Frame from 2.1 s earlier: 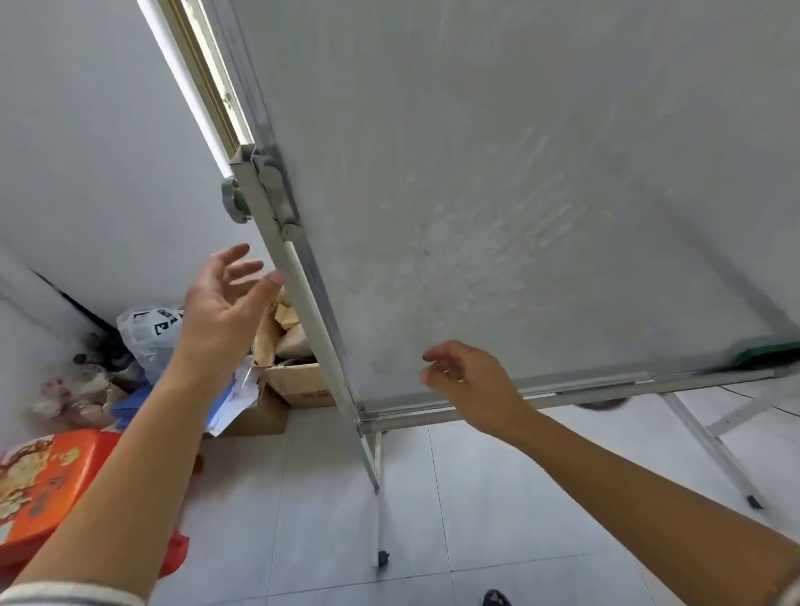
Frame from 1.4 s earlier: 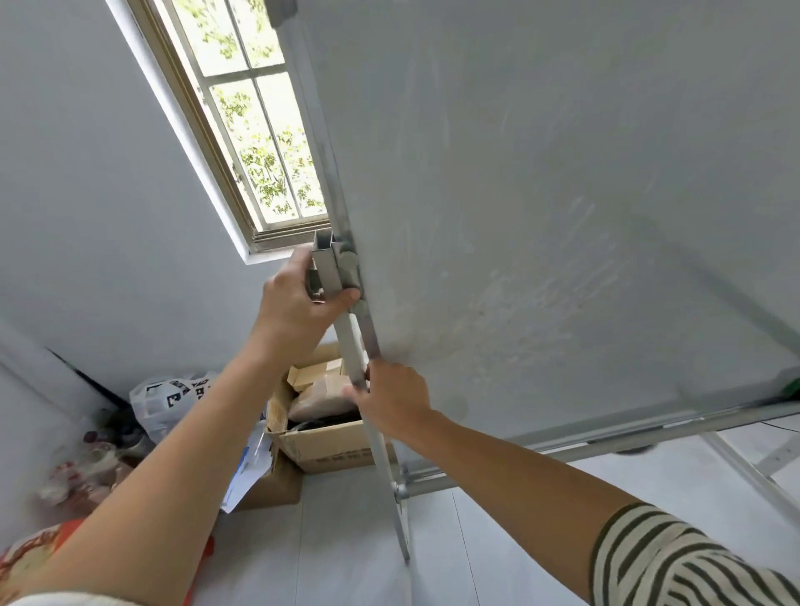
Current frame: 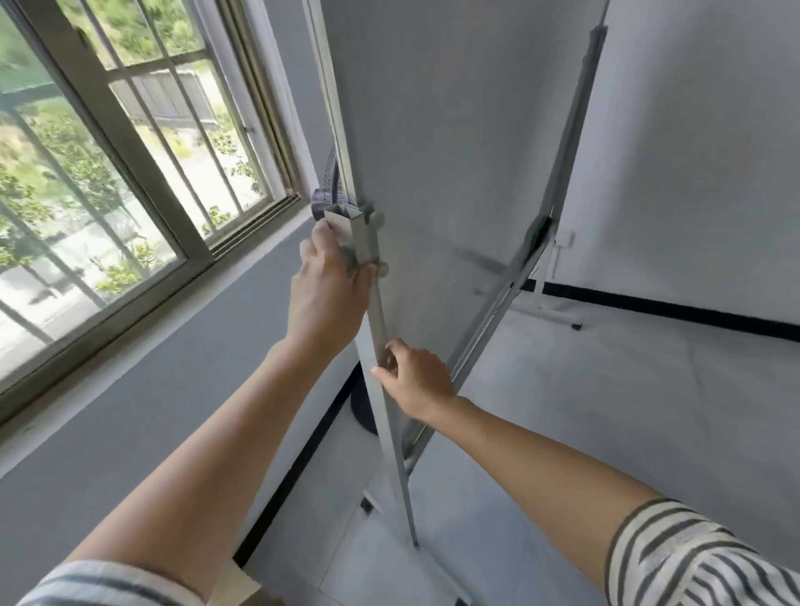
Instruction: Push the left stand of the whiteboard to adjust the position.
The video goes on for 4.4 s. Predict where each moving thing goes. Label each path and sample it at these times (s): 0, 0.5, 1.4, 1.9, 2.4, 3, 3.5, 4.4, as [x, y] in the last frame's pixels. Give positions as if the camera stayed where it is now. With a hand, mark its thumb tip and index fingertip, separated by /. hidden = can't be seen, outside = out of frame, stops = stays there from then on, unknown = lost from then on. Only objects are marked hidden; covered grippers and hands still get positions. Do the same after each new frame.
whiteboard on wheeled stand: [456, 200] [379, 227] [379, 227] [379, 227] [379, 227] [564, 74] [635, 66] outside
left hand: [368, 262]/[337, 231] [467, 433]/[464, 431] [634, 234]/[639, 228] [645, 152]/[644, 151] [608, 85]/[600, 85] [603, 78]/[600, 79] [663, 80]/[659, 83] outside
right hand: [374, 364]/[386, 356] [551, 427]/[550, 422] [735, 275]/[734, 276] [712, 190]/[710, 193] [605, 128]/[598, 123] [587, 131]/[575, 130] [644, 137]/[631, 135] outside

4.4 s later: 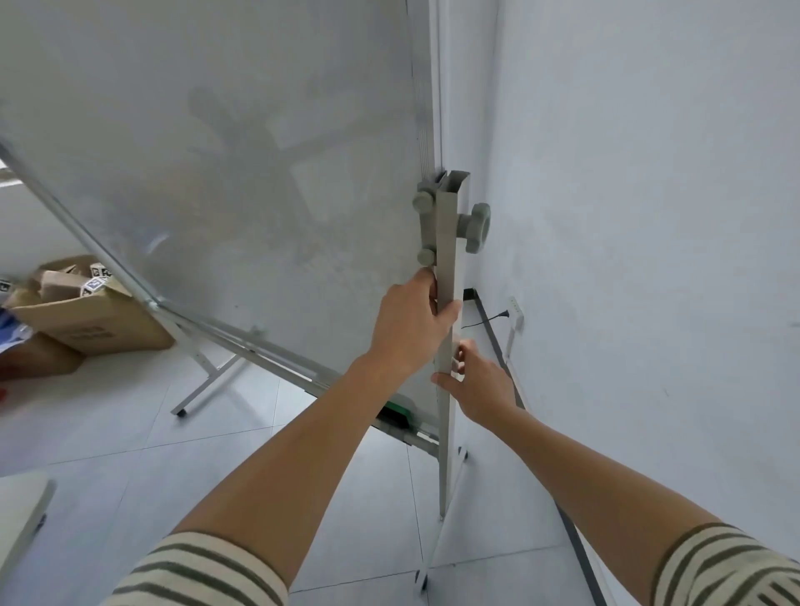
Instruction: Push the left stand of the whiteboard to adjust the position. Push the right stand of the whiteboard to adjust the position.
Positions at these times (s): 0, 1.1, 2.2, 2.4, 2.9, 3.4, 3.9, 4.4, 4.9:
whiteboard on wheeled stand: [244, 194] hidden hidden hidden [649, 464] stops

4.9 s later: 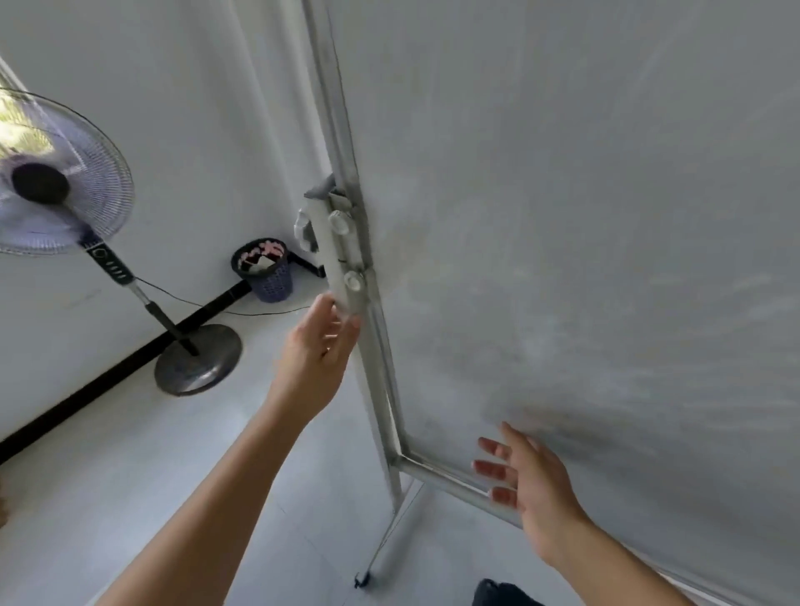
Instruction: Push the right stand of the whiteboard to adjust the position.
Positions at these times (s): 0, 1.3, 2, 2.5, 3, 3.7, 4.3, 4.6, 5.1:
whiteboard on wheeled stand: [575, 275] [668, 141] outside outside hidden hidden hidden hidden hidden
left hand: [361, 318]/[355, 333] [509, 196]/[522, 203] [686, 241]/[704, 226] outside outside unknown
right hand: [499, 424]/[493, 429] [479, 264]/[485, 282] [615, 317]/[609, 332] outside outside unknown

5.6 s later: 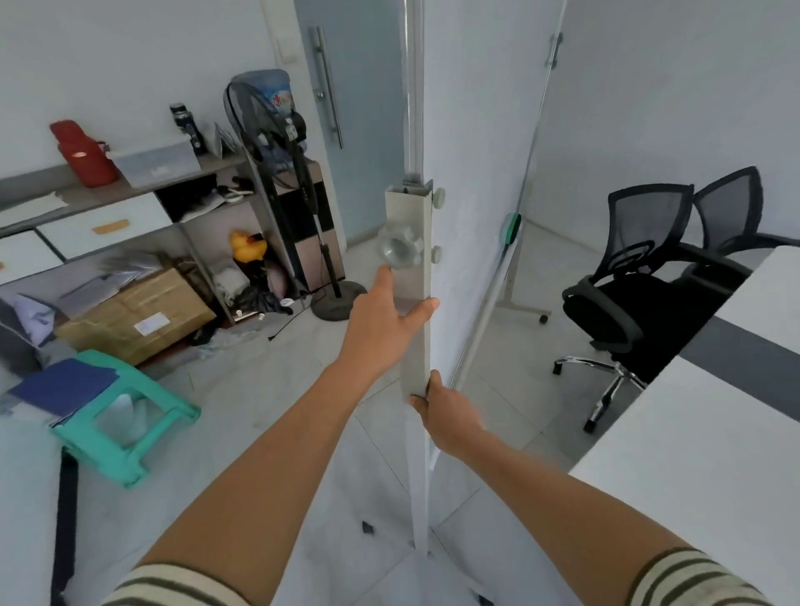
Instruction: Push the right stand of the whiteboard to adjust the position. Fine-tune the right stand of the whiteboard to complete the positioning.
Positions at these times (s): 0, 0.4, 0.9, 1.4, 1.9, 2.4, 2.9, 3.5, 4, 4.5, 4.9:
whiteboard on wheeled stand: [475, 175] [454, 127] [458, 102] [454, 85] [436, 83] [436, 90] [436, 90] [436, 90] [436, 90] [436, 90] [554, 62]
left hand: [438, 294]/[406, 282] [402, 201]/[382, 199] [395, 144]/[387, 143] [384, 116]/[381, 113] [367, 106]/[365, 107] [359, 156]/[359, 157] [413, 201]/[414, 202] [498, 169]/[499, 169] [551, 123]/[552, 123] [570, 111]/[577, 113] [597, 83]/[597, 89]
right hand: [413, 393]/[431, 395] [391, 288]/[402, 291] [388, 217]/[398, 220] [382, 178]/[390, 182] [367, 163]/[373, 166] [391, 188]/[395, 194] [477, 225]/[477, 224] [549, 189]/[550, 189] [612, 146]/[612, 147] [637, 87]/[639, 89] [614, 77]/[611, 79]

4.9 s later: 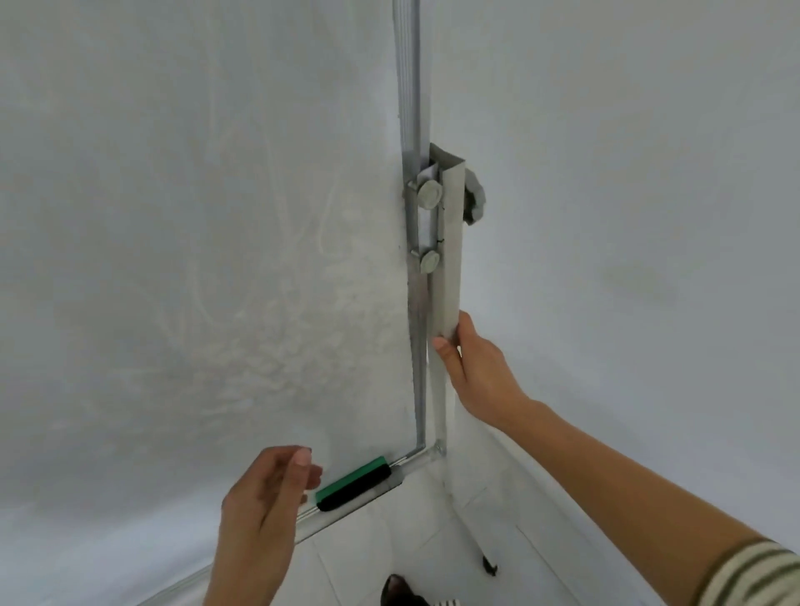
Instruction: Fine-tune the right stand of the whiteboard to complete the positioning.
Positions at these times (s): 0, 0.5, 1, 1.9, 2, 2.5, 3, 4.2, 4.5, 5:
whiteboard on wheeled stand: [212, 269] [136, 202] [64, 217] outside outside outside outside outside outside outside
left hand: [301, 454]/[317, 458] [287, 214]/[277, 205] [164, 217]/[77, 179] [73, 326]/[60, 322] [37, 412]/[30, 410] outside outside outside unknown
right hand: [437, 336]/[437, 322] [356, 268]/[363, 253] [294, 230]/[293, 218] [286, 325]/[286, 327] [263, 373]/[263, 374] [57, 556]/[48, 558] outside outside outside outside

